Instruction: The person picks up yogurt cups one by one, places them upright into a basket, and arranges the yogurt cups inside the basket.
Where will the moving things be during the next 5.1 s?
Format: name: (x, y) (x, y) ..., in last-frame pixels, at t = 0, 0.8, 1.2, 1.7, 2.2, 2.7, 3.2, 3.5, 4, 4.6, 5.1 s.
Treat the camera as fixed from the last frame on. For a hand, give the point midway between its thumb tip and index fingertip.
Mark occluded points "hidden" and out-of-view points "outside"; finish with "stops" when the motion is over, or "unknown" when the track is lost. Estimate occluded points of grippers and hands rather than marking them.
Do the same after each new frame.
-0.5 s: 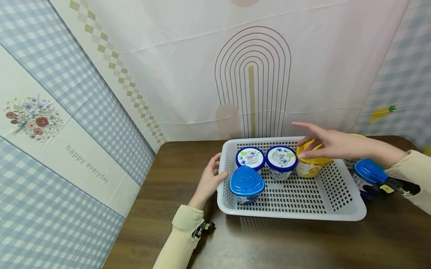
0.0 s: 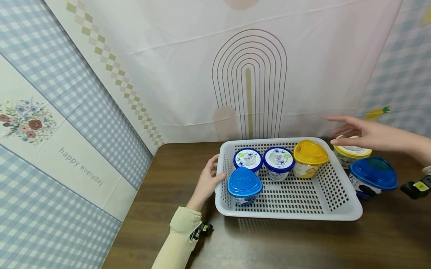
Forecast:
right hand: (331, 129) (356, 138) (355, 142) (357, 149) (366, 154) (374, 160) (376, 165) (376, 165) (377, 165) stops

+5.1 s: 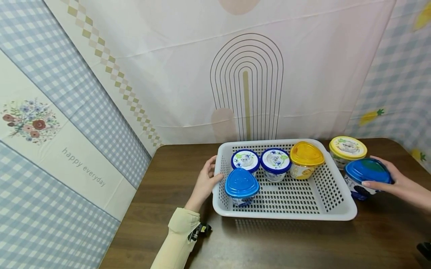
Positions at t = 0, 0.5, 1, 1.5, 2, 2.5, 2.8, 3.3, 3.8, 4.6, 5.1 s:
yogurt cup with blue triangular lid and green patch: (366, 176) (367, 176) (369, 177) (379, 172) (383, 167) (378, 158) (375, 155) (367, 151) (354, 149) (333, 152) (323, 154)
right hand: (373, 167) (373, 167) (376, 167) (386, 162) (392, 156) (387, 149) (383, 144) (372, 140) (359, 139) (335, 144) (325, 147)

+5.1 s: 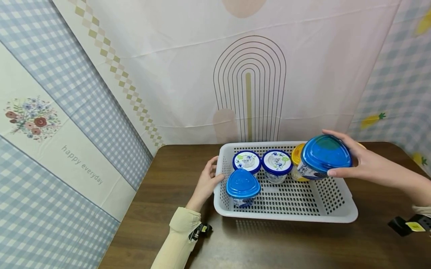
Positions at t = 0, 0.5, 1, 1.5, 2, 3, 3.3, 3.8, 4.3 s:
yogurt cup with blue triangular lid and green patch: (325, 156) (313, 159) (300, 163) (289, 169) (279, 182) (277, 189) (277, 191) (276, 194) (275, 189)
right hand: (326, 149) (315, 152) (302, 158) (289, 164) (280, 176) (278, 183) (278, 184) (277, 186) (276, 182)

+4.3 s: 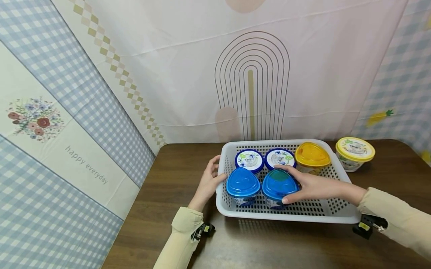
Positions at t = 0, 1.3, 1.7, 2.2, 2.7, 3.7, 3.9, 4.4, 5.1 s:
right hand: (280, 180) (283, 180) (288, 177) (294, 174) (305, 161) (338, 126) (340, 125) (345, 123) (356, 127)

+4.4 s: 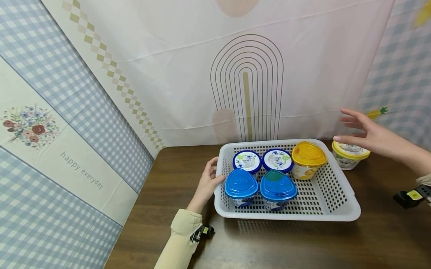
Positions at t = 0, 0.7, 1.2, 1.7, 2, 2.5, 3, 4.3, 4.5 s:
right hand: (340, 121) (352, 126) (357, 133) (359, 137) (359, 140) (355, 143) stops

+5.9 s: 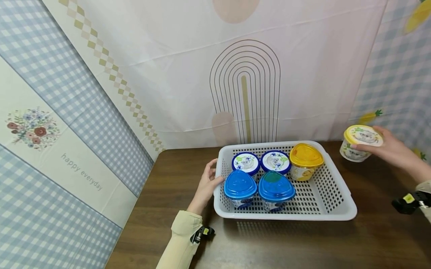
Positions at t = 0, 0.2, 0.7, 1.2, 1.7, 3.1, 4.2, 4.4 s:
round yogurt cup with yellow-rimmed white lid: (360, 142) (362, 141) (356, 141) (344, 137) (335, 135) (316, 159) (314, 176) (314, 179)
right hand: (368, 134) (369, 133) (362, 132) (350, 129) (340, 129) (318, 154) (314, 171) (313, 174)

